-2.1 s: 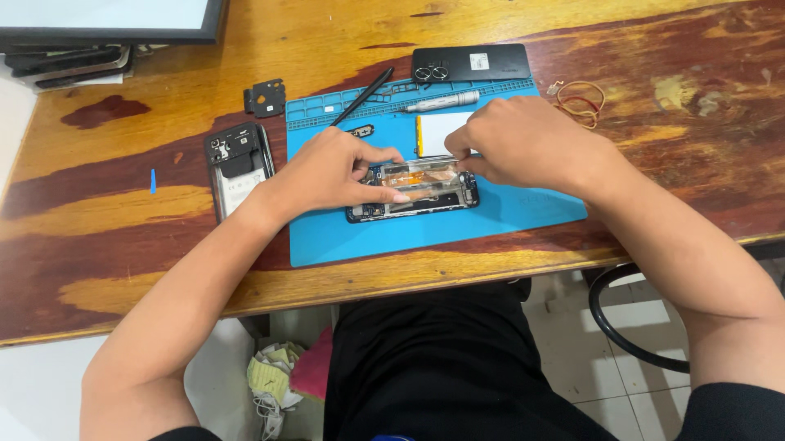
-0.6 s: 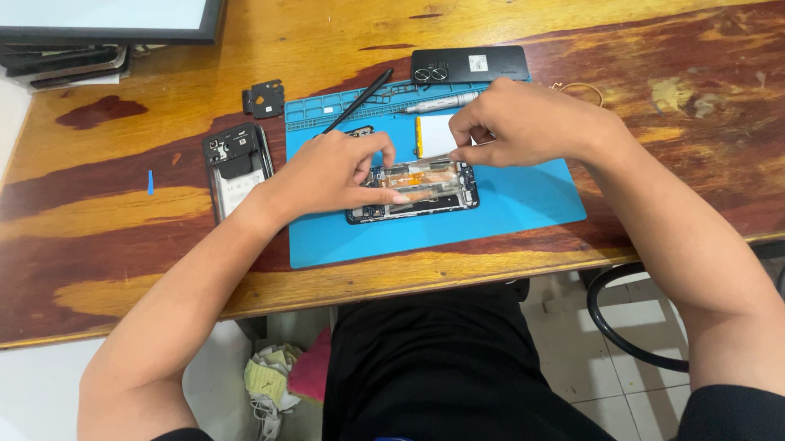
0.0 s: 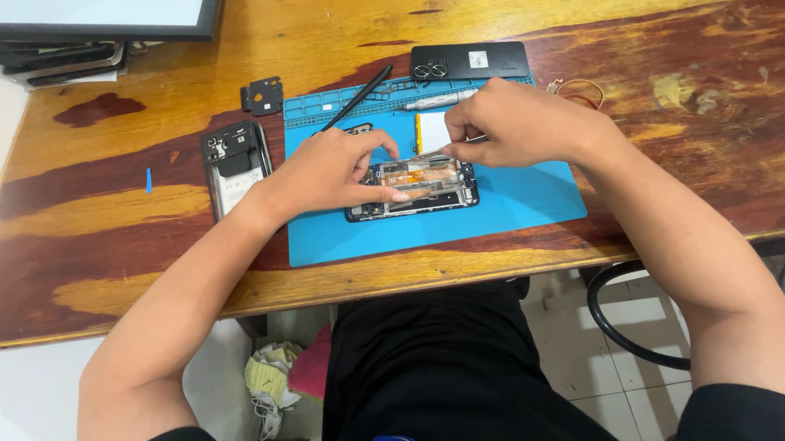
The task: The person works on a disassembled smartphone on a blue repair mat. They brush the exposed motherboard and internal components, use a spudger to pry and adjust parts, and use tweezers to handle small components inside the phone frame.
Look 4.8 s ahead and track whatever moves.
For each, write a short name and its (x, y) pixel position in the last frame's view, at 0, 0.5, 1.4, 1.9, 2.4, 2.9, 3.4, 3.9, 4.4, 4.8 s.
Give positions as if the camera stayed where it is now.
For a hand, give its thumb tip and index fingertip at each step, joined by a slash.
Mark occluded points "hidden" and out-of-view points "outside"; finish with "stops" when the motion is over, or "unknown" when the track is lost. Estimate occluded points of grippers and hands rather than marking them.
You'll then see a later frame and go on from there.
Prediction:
left hand: (403, 203)/(391, 162) (402, 203)/(390, 161) (401, 202)/(379, 155) (402, 202)/(378, 159) (402, 203)/(374, 165) (401, 202)/(379, 169) (402, 202)/(382, 171) (402, 203)/(389, 166) stops
right hand: (451, 153)/(470, 145) (450, 149)/(455, 146) (439, 152)/(450, 151) (443, 152)/(457, 148) (452, 145)/(471, 137) (446, 150)/(489, 161) (438, 147)/(477, 154) (445, 138)/(474, 143) (438, 149)/(462, 150) (438, 150)/(457, 150)

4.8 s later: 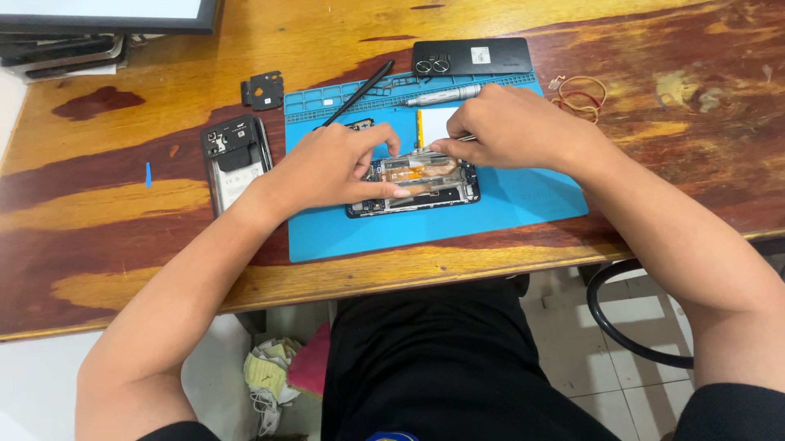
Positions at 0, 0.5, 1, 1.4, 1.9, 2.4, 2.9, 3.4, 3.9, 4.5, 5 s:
right hand: (439, 147)/(458, 147) (432, 151)/(456, 150) (437, 147)/(454, 144) (446, 143)/(472, 135) (442, 144)/(467, 137) (437, 149)/(462, 138) (436, 151)/(459, 139) (446, 153)/(471, 142) (438, 152)/(462, 146) stops

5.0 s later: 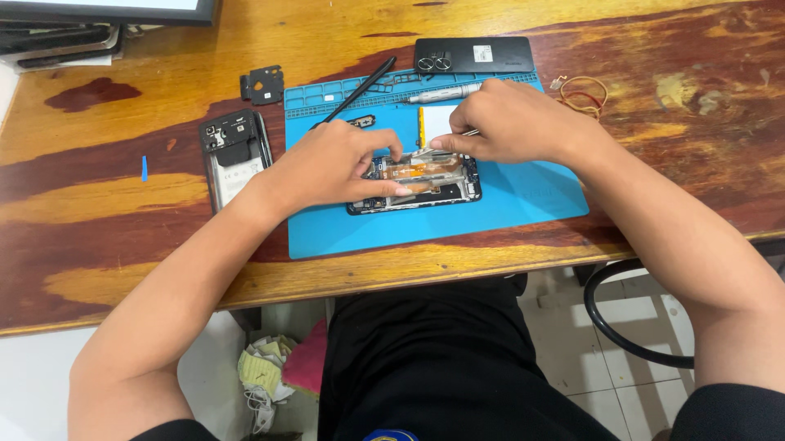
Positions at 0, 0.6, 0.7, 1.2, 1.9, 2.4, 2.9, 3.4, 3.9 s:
metal tweezers: (448, 141) (448, 141) (448, 141) (442, 139) (441, 138) (444, 141) (451, 125) (441, 128) (442, 142)
right hand: (438, 147)/(467, 142) (441, 145)/(468, 141) (439, 145)/(472, 141) (441, 142)/(464, 133) (438, 142)/(462, 131) (448, 148)/(468, 136) (456, 135)/(456, 114) (444, 137)/(448, 127) (443, 151)/(445, 140)

